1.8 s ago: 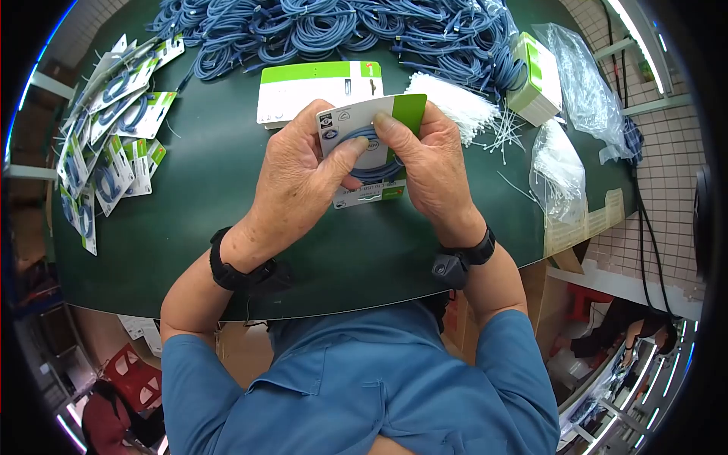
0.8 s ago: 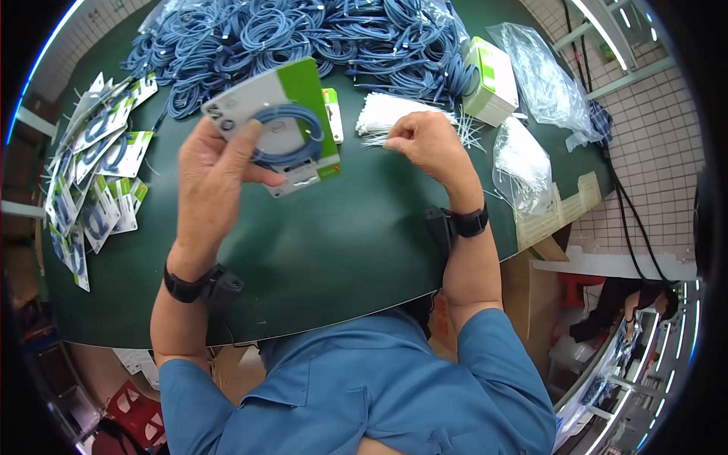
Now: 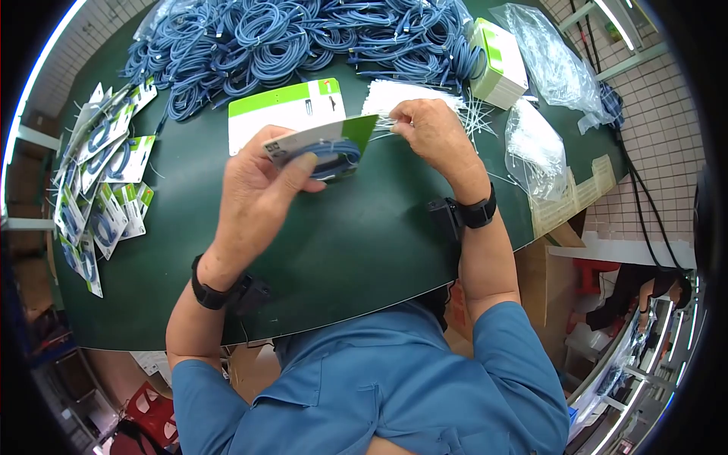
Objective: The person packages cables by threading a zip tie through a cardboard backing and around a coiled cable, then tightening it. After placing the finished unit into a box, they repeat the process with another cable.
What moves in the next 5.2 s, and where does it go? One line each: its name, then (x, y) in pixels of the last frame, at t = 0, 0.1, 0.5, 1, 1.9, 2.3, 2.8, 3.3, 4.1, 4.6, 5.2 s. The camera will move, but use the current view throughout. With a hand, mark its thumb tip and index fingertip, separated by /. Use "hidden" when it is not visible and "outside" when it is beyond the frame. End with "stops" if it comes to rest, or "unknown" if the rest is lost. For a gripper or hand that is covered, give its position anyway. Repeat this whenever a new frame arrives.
green and white card with coiled blue cable: (325, 151) (332, 153) (323, 169) (291, 127) (282, 121) (283, 123) (287, 130) (283, 131) (280, 131) (298, 200) (306, 172)
white zip tie: (387, 129) (387, 130) (389, 86) (368, 105) (365, 112) (362, 92) (389, 164) (368, 163) (345, 166) (381, 170) (307, 148)
left hand: (308, 156)/(315, 135) (318, 161)/(326, 143) (311, 178)/(318, 155) (297, 146)/(292, 127) (296, 146)/(285, 129) (300, 147)/(289, 130) (305, 160)/(290, 150) (303, 162)/(289, 152) (310, 167)/(296, 159) (328, 208)/(329, 203) (274, 131)/(286, 119)
right hand: (396, 127)/(398, 123) (395, 127)/(395, 122) (392, 98)/(394, 96) (372, 107)/(369, 103) (372, 104)/(364, 96) (370, 104)/(363, 101) (351, 154)/(360, 144) (337, 162)/(345, 153) (329, 165)/(332, 157) (361, 209)/(359, 196) (345, 151)/(347, 133)

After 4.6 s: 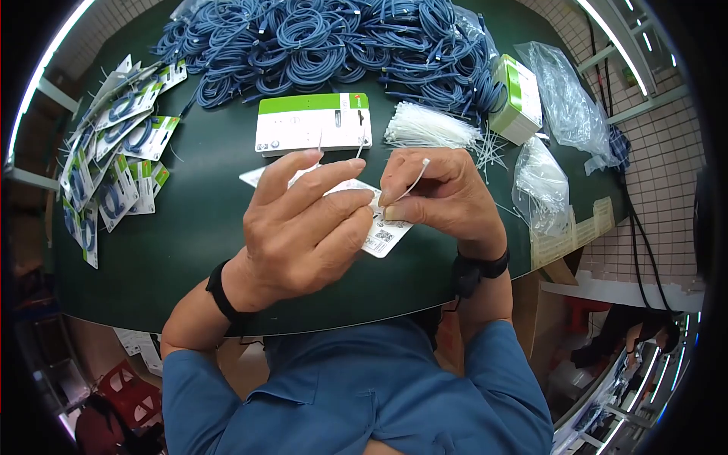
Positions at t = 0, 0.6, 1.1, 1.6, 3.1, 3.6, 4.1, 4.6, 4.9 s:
green and white card with coiled blue cable: (330, 202) (336, 179) (346, 193) (347, 178) (350, 186) stops
white zip tie: (409, 187) (341, 156) (351, 171) (355, 179) (351, 173) (369, 148) (359, 172) (362, 175) (370, 174)
left hand: (355, 215)/(360, 209) (313, 135)/(324, 125) (330, 149)/(339, 138) (336, 156)/(342, 131) (340, 162)/(347, 137) (347, 167)/(354, 143) (344, 163)/(352, 140) (345, 166)/(351, 141) (349, 170)/(354, 147)
right hand: (386, 219)/(386, 207) (376, 164)/(383, 148) (354, 176)/(351, 169) (356, 178)/(359, 177) (355, 179)/(365, 175) (369, 154)/(367, 141) (366, 173)/(362, 168) (367, 166)/(363, 160) (369, 159)/(366, 150)

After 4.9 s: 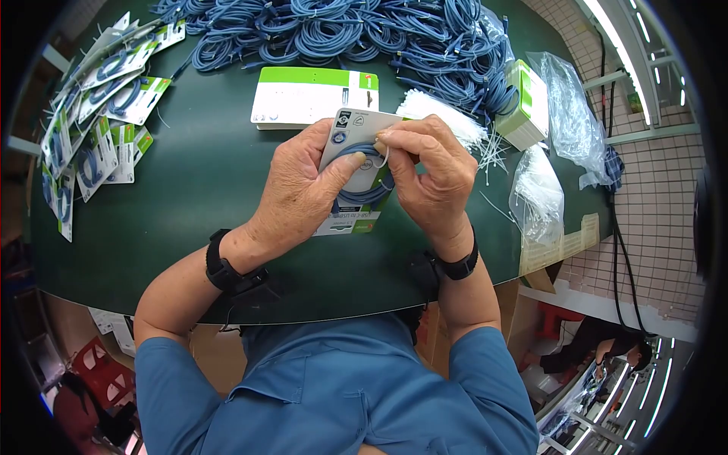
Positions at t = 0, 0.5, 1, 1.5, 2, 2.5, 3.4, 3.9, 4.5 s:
green and white card with coiled blue cable: (361, 173) (357, 173) (353, 182) (357, 190) (355, 194) (355, 196) (339, 158) (360, 141) (368, 144)
white zip tie: (383, 162) (375, 156) (376, 163) (381, 177) (387, 185) (381, 179) (344, 119) (379, 102) (381, 106)
left hand: (361, 154)/(368, 129) (356, 152)/(362, 124) (360, 162)/(364, 134) (372, 173)/(378, 141) (375, 182)/(379, 146) (382, 190)/(381, 152) (344, 119)/(328, 86) (365, 171)/(378, 153) (370, 172)/(380, 157)
right hand: (383, 144)/(384, 134) (382, 152)/(380, 145) (383, 156)/(378, 141) (393, 144)/(380, 142) (400, 156)/(391, 153) (385, 132)/(389, 137) (362, 142)/(347, 130) (398, 131)/(382, 116) (385, 136)/(377, 125)

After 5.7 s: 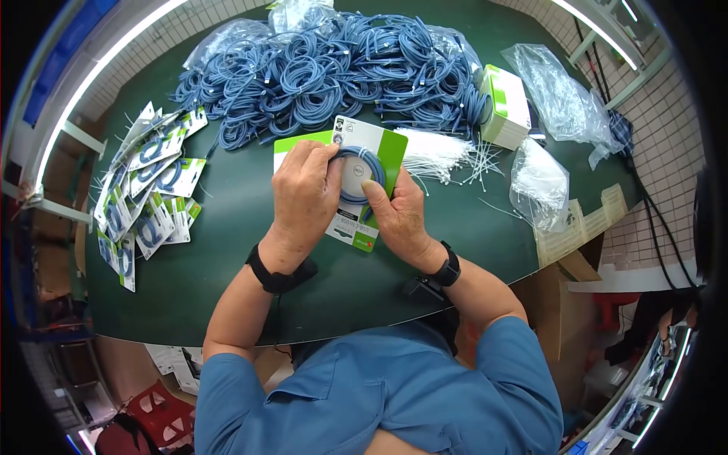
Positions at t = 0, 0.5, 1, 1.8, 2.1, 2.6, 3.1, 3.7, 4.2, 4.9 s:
green and white card with coiled blue cable: (361, 183) (357, 175) (353, 193) (141, 141) (135, 173) stops
left hand: (336, 159)/(337, 144) (333, 173)/(318, 143) (332, 192)/(338, 179) (120, 159)/(125, 150) (178, 169)/(187, 158) (239, 83)/(257, 62) (180, 109)/(191, 108) (401, 307)/(391, 300) (383, 321)/(378, 316) (377, 282)/(378, 274)
right hand: (365, 180)/(363, 164) (367, 175)/(362, 163) (357, 186)/(357, 176) (346, 192)/(338, 191) (339, 212)/(335, 211) (289, 234)/(282, 226) (270, 269)/(261, 248) (318, 222)/(315, 220) (326, 289)/(316, 267) (293, 281)/(299, 270)

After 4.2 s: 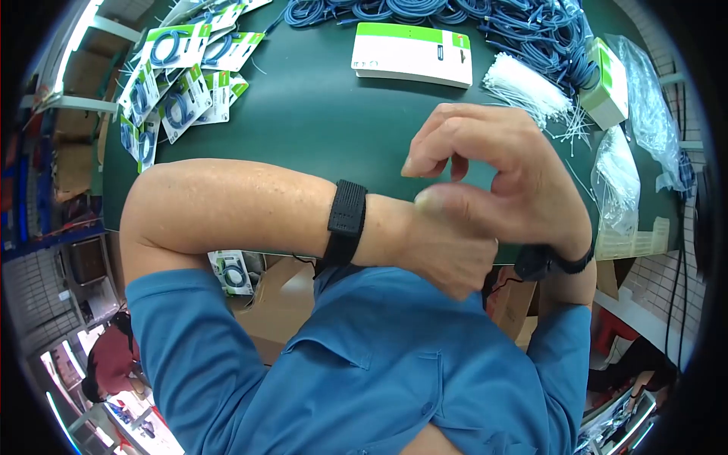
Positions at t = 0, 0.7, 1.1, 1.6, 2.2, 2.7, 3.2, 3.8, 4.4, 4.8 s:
left hand: (447, 260)/(444, 252) (455, 212)/(458, 202) (464, 225)/(471, 209) (430, 230)/(432, 226) (458, 246)/(453, 244) (478, 218)/(489, 208) (472, 251)/(481, 235) (458, 334)/(455, 324) (501, 329)/(513, 301) (494, 325)/(507, 295)
right hand: (426, 205)/(426, 170) (388, 181)/(402, 167) (396, 149)/(404, 157) (405, 108)/(409, 118) (382, 140)/(393, 143) (381, 158)/(374, 148) (400, 195)/(388, 187) (373, 256)/(362, 230) (382, 285)/(353, 273) (396, 282)/(365, 267)

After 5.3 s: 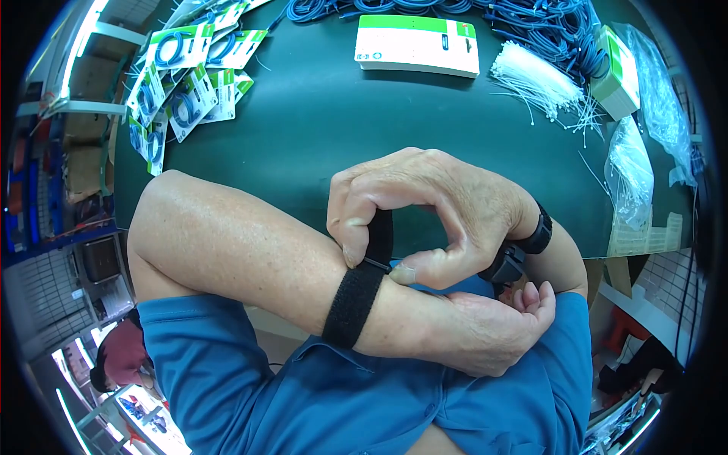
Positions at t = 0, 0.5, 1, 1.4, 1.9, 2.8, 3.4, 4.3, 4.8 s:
left hand: (500, 328)/(510, 296) (499, 314)/(513, 288) (479, 319)/(489, 297) (449, 287)/(443, 275) (467, 249)/(447, 239) (482, 279)/(485, 256) (481, 223)/(485, 199) outside outside
right hand: (406, 277)/(369, 256) (403, 264)/(366, 244) (389, 225)/(355, 175) (381, 197)/(367, 177) (375, 178)/(362, 156) (374, 223)/(345, 157) (337, 236)/(314, 122) (374, 142)/(398, 74) (384, 109)/(395, 80)

